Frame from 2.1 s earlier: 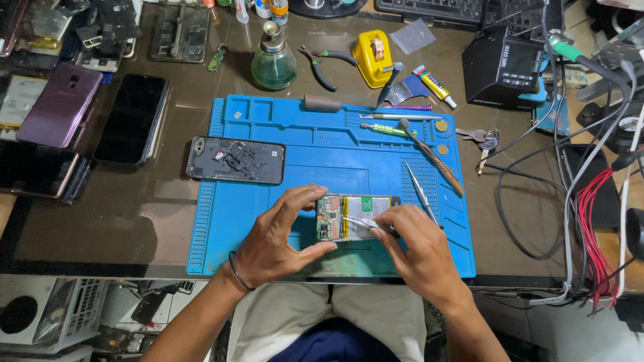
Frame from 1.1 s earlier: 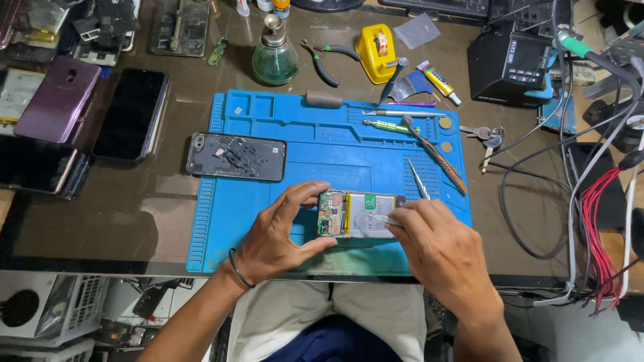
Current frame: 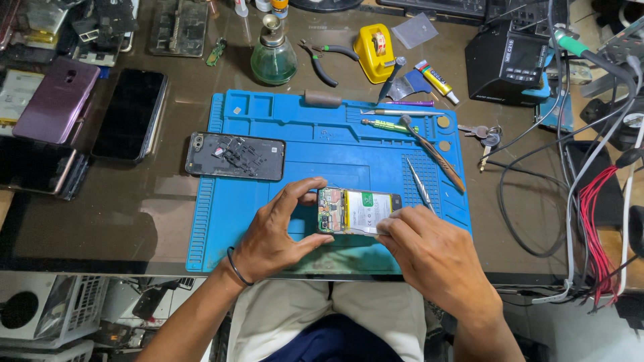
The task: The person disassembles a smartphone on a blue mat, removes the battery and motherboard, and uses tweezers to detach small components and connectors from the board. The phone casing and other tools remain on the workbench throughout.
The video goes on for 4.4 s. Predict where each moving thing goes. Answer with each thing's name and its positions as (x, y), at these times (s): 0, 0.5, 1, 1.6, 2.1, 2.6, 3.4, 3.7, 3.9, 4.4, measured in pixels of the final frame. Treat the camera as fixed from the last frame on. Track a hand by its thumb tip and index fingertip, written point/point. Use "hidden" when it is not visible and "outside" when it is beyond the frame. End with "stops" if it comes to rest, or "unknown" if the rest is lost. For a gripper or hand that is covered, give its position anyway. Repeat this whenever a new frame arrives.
metal tweezers: (374, 233) (377, 226) (369, 233) (362, 236) (364, 234) (365, 230) (365, 230) (364, 230) (366, 231) (366, 235)
left hand: (330, 241)/(320, 184) (331, 233)/(310, 174) (329, 236)/(320, 183) (330, 236)/(324, 187) (331, 237)/(323, 186) (331, 237)/(323, 186) (328, 234)/(324, 179) (328, 234)/(324, 179) stops
right hand: (381, 236)/(385, 230) (385, 229)/(393, 222) (375, 236)/(382, 233) (376, 234)/(379, 237) (375, 233)/(384, 238) (373, 232)/(381, 233) (374, 230)/(373, 228) (373, 232)/(371, 227) (371, 234)/(371, 228) (367, 241)/(372, 231)

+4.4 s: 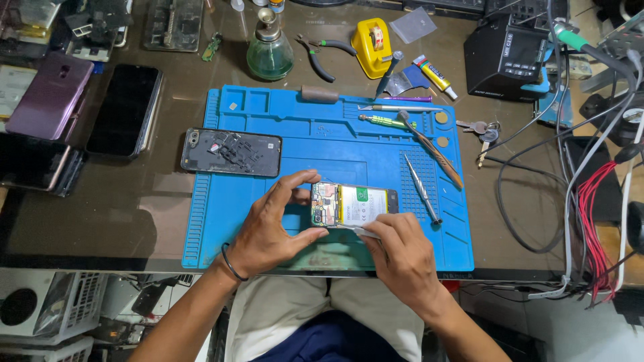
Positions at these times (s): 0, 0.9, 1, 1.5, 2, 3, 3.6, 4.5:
metal tweezers: (362, 231) (357, 228) (357, 228) (330, 228) (401, 150) (406, 130) (399, 140) (401, 137)
green phone motherboard: (324, 204) (324, 204) (324, 204) (319, 203) (359, 161) (370, 120) (359, 128) (357, 131)
left hand: (325, 234)/(314, 175) (321, 227)/(318, 173) (322, 226)/(318, 174) (324, 223)/(317, 170) (323, 223)/(319, 163) (349, 147)/(347, 111) (344, 137)/(337, 119) (342, 137)/(335, 131)
right hand: (364, 237)/(369, 226) (361, 234)/(365, 221) (360, 234)/(365, 221) (335, 219)/(328, 207) (380, 158)/(379, 160) (390, 136)/(384, 143) (378, 146)/(376, 145) (381, 143)/(377, 142)

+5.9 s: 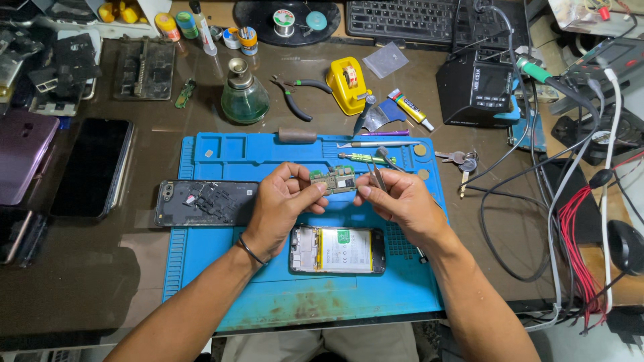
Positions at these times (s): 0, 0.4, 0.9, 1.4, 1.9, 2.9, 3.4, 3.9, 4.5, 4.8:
metal tweezers: (379, 181) (379, 182) (379, 185) (368, 179) (353, 184) (355, 191) (372, 189) (374, 192) (364, 205) (364, 209)
green phone motherboard: (333, 181) (336, 183) (336, 185) (322, 178) (318, 177) (320, 183) (323, 186) (338, 197) (339, 204) (340, 207)
left hand: (323, 185)/(311, 180) (325, 184)/(314, 176) (347, 204)/(337, 160) (332, 191)/(320, 155) (326, 186)/(309, 151) (325, 191)/(309, 146) (325, 194)/(315, 166) (334, 199)/(335, 198) (336, 202)/(341, 210) (337, 204)/(342, 209)
right hand: (361, 189)/(356, 186) (361, 188)/(355, 188) (358, 193)/(354, 194) (369, 187)/(363, 174) (353, 191)/(348, 180) (359, 193)/(351, 195) (358, 189)/(355, 174) (363, 195)/(355, 189) (349, 206)/(344, 201) (347, 209)/(342, 204)

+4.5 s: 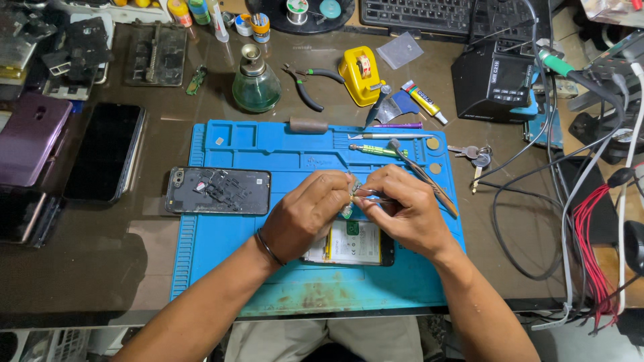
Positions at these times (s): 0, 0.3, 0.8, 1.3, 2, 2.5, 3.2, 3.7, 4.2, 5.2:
metal tweezers: (375, 197) (376, 201) (377, 210) (381, 201) (375, 216) (373, 215) (375, 209) (393, 189) (401, 176) (381, 202)
left hand: (348, 193)/(353, 202) (349, 195)/(354, 201) (350, 202)/(351, 206) (351, 206)/(351, 203) (354, 212)/(354, 206) (354, 213)/(352, 215) (353, 216)/(350, 214) (344, 208)/(342, 209) (340, 192)/(364, 188) (344, 182)/(339, 188)
right hand: (360, 198)/(355, 193) (358, 201)/(354, 196) (362, 197)/(357, 197) (360, 197)/(356, 195) (359, 198)/(354, 199) (359, 202)/(353, 204) (361, 201)/(352, 203) (380, 184)/(374, 178) (378, 180)/(374, 181) (358, 188)/(354, 188)

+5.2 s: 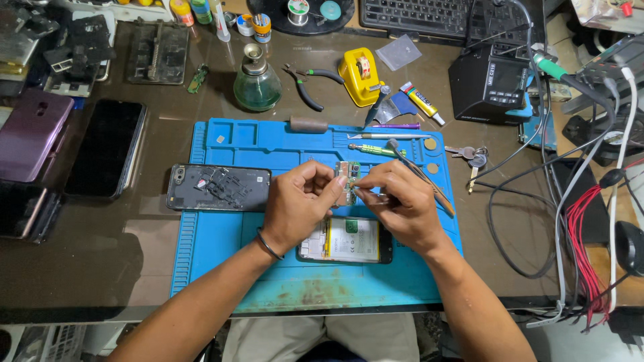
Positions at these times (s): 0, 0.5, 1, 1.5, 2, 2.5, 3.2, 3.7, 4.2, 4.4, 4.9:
metal tweezers: (380, 199) (375, 199) (378, 196) (393, 185) (380, 192) (297, 166) (396, 168) (392, 199) (385, 196) (388, 191) (392, 184)
green phone motherboard: (347, 183) (353, 185) (348, 184) (299, 146) (293, 146) (260, 125) (315, 156) (353, 188) (353, 188) (356, 191) (341, 180)
tiny dark camera module: hidden hidden hidden (373, 190) hidden hidden hidden (283, 159) stops
left hand: (344, 180)/(339, 186) (351, 187)/(347, 192) (345, 180)/(342, 187) (292, 142)/(290, 150) (285, 139)/(284, 149) (250, 120)/(252, 132) (308, 150)/(307, 153) (348, 185)/(347, 184) (352, 189)/(350, 188) (353, 194)/(354, 193) (338, 183)/(336, 183)
right hand: (358, 185)/(354, 185) (363, 188)/(361, 191) (363, 187)/(367, 185) (388, 177)/(383, 174) (377, 197)/(377, 186) (309, 163)/(307, 158) (378, 166)/(373, 162) (370, 178)/(365, 175) (363, 181)/(361, 178) (366, 184)/(367, 186) (368, 180)/(373, 183)

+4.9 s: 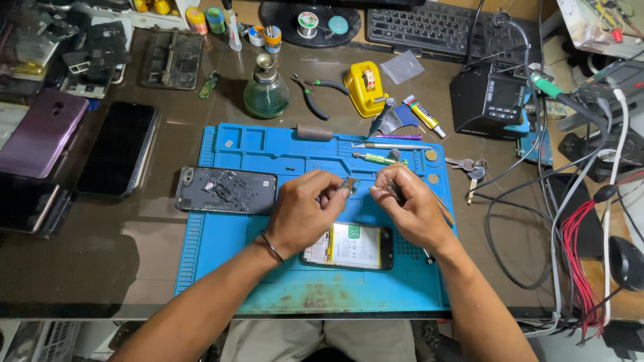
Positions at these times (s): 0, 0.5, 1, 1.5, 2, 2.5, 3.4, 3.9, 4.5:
metal tweezers: (395, 193) (299, 161) (335, 144) (356, 187) (342, 203) (346, 185) (377, 182) (387, 190) (393, 186)
green phone motherboard: (347, 188) (259, 129) (281, 143) (327, 174) (330, 177) (278, 139) (332, 169) (345, 184) (350, 193)
left hand: (344, 191)/(342, 190) (248, 125)/(252, 130) (274, 136)/(274, 141) (324, 170)/(322, 170) (326, 174)/(325, 176) (267, 137)/(271, 140) (329, 170)/(326, 166) (348, 192)/(338, 192) (354, 208)/(355, 200)
right hand: (373, 188)/(378, 192) (301, 172)/(305, 161) (321, 150)/(320, 147) (340, 167)/(336, 166) (341, 172)/(337, 175) (337, 174)/(333, 172) (356, 185)/(353, 181) (364, 192)/(364, 196) (370, 184)/(368, 166)

